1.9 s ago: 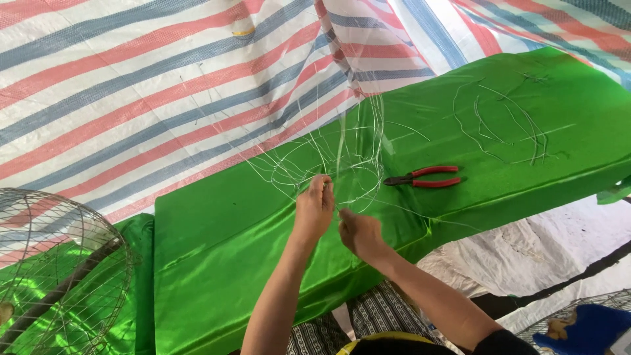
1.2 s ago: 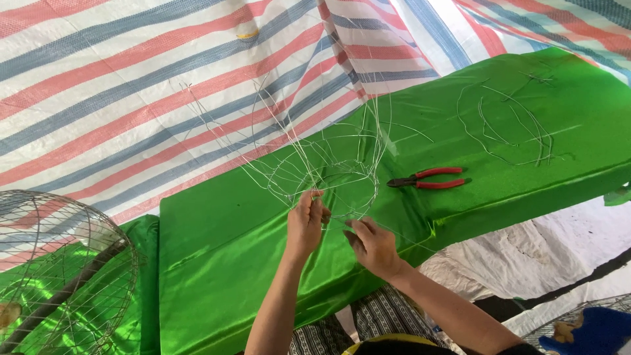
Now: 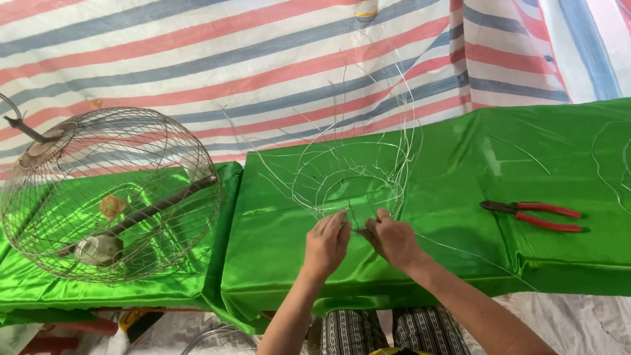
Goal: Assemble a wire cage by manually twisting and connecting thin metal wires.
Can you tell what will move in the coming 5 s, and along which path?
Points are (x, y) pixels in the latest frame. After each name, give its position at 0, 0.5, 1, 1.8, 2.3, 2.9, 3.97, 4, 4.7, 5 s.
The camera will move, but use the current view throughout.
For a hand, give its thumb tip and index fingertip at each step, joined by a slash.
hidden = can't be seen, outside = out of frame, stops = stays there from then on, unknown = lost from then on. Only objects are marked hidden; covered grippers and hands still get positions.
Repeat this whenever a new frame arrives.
unfinished silver wire cage frame: (350, 173) (347, 168) (352, 152) (357, 168) (360, 172) (364, 169) (338, 180) (342, 182) (343, 177) (344, 175)
left hand: (346, 221)/(352, 217) (294, 192)/(285, 179) (276, 174)/(261, 165) (270, 152)/(258, 148) (276, 146)/(264, 139) (340, 151)/(333, 138) (320, 257)/(322, 246) (328, 256)/(330, 242) (350, 228)/(345, 219) (345, 226)/(346, 220)
right hand: (365, 232)/(369, 230) (370, 215)/(375, 211) (382, 189)/(387, 180) (376, 217)/(379, 202) (377, 219)/(380, 211) (379, 217)/(382, 204) (349, 231)/(360, 219) (350, 232)/(360, 217) (359, 227)/(355, 217) (351, 222)/(351, 215)

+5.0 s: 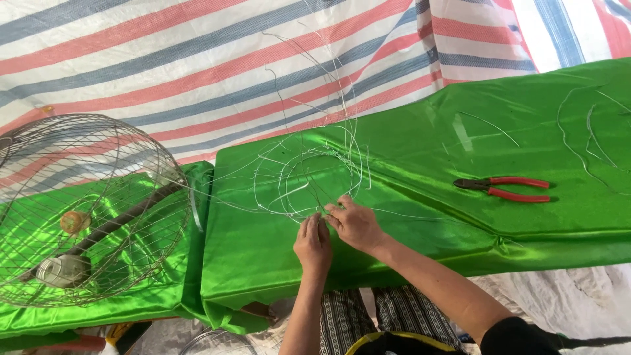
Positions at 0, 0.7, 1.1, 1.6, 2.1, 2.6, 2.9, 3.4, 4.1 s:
left hand: (320, 222)/(320, 215) (312, 220)/(310, 212) (306, 234)/(302, 225) (322, 232)/(319, 218) (308, 217)/(312, 213) (313, 228)/(314, 218) (323, 214)/(322, 207) stops
right hand: (326, 217)/(326, 209) (326, 217)/(328, 218) (327, 215)/(328, 219) (324, 220)/(328, 220) (327, 222)/(330, 227) (326, 219)/(331, 224) (328, 218)/(332, 222) (331, 222)/(334, 225) (344, 219)/(340, 198)

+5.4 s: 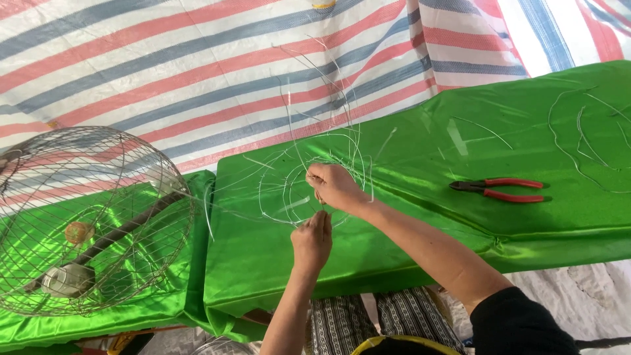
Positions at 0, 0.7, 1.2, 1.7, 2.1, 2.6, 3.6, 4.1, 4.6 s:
right hand: (309, 179)/(310, 190) (301, 156)/(297, 133) (308, 133)/(297, 116) (298, 142)/(305, 129) (312, 182)/(325, 193) (329, 218)/(346, 225) (333, 196)/(326, 189) (342, 199)/(349, 204) (340, 214)/(345, 214)

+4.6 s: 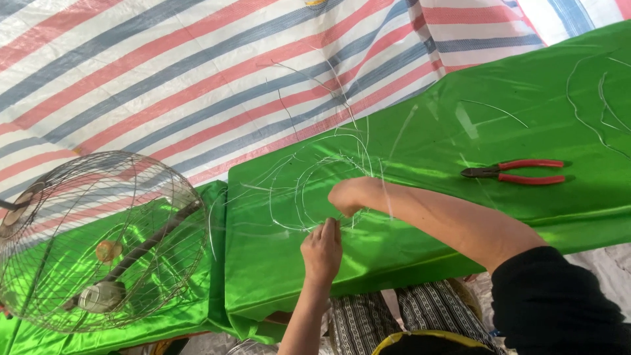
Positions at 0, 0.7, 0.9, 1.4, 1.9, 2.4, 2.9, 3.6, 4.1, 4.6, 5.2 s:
unfinished silver wire cage frame: (322, 177) (320, 179) (322, 178) (317, 180) (318, 179) (318, 182) (311, 190) (317, 186) stops
left hand: (335, 224)/(335, 228) (336, 227)/(337, 219) (336, 226)/(340, 220) (333, 222)/(339, 215) (332, 210)/(336, 210) (341, 209)/(345, 211) (345, 210)/(347, 208) (351, 212)/(351, 223) (344, 216)/(348, 220) (349, 217)/(352, 221) (348, 218)/(350, 221)
right hand: (347, 213)/(352, 213) (352, 222)/(357, 216) (343, 219)/(343, 217) (371, 249)/(341, 236) (352, 258)/(352, 269) (362, 293)/(356, 300) (329, 271)/(326, 274) (287, 172)/(277, 184) (286, 140)/(276, 151) (275, 131)/(268, 140) (262, 128)/(265, 144)

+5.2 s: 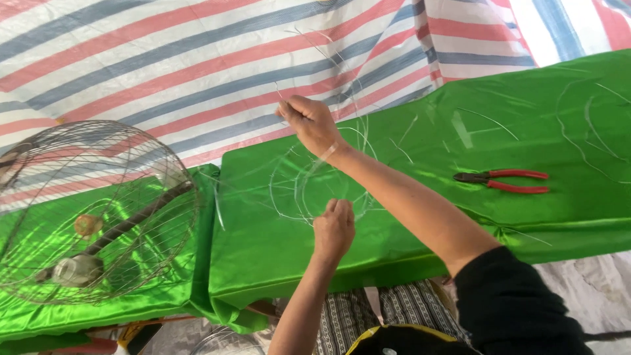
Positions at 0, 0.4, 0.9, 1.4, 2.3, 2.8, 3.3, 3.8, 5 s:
unfinished silver wire cage frame: (320, 170) (319, 166) (319, 164) (308, 148) (308, 142) (310, 145) (309, 162) (305, 148) (301, 121)
left hand: (345, 208)/(347, 212) (338, 211)/(336, 216) (327, 201)/(331, 203) (306, 169)/(310, 170) (308, 158)/(309, 163) (310, 171)/(319, 165) (301, 233)/(299, 222) (294, 198)/(296, 192) (279, 167)/(277, 157)
right hand: (276, 105)/(277, 122) (359, 235)/(317, 183) (407, 227)/(399, 209) (387, 232)/(377, 222) (385, 192)/(372, 191) (375, 182)/(374, 182) (375, 193)/(376, 195) (370, 184)/(369, 184) (351, 176)/(348, 172)

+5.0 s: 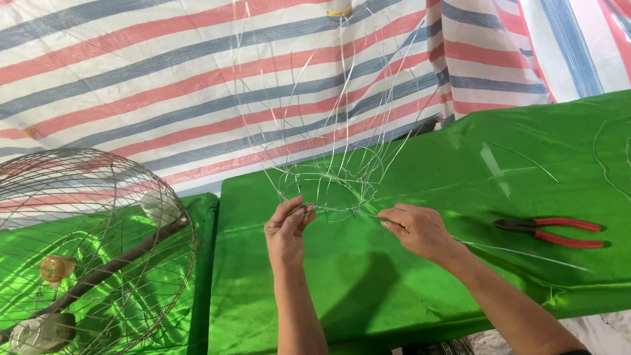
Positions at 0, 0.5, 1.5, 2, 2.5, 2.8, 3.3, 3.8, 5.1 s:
left hand: (301, 212)/(299, 200) (292, 210)/(294, 205) (294, 204)/(293, 199) (301, 206)/(297, 200) (309, 210)/(301, 199) (306, 211)/(301, 197) (311, 219)/(303, 193) (308, 213)/(294, 187) (305, 203)/(292, 185)
right hand: (384, 223)/(379, 218) (381, 224)/(373, 220) (390, 207)/(378, 209) (393, 205)/(384, 205) (397, 199)/(387, 203) (396, 203)/(390, 206) (401, 196)/(396, 205) (402, 184)/(398, 192) (371, 171)/(374, 161)

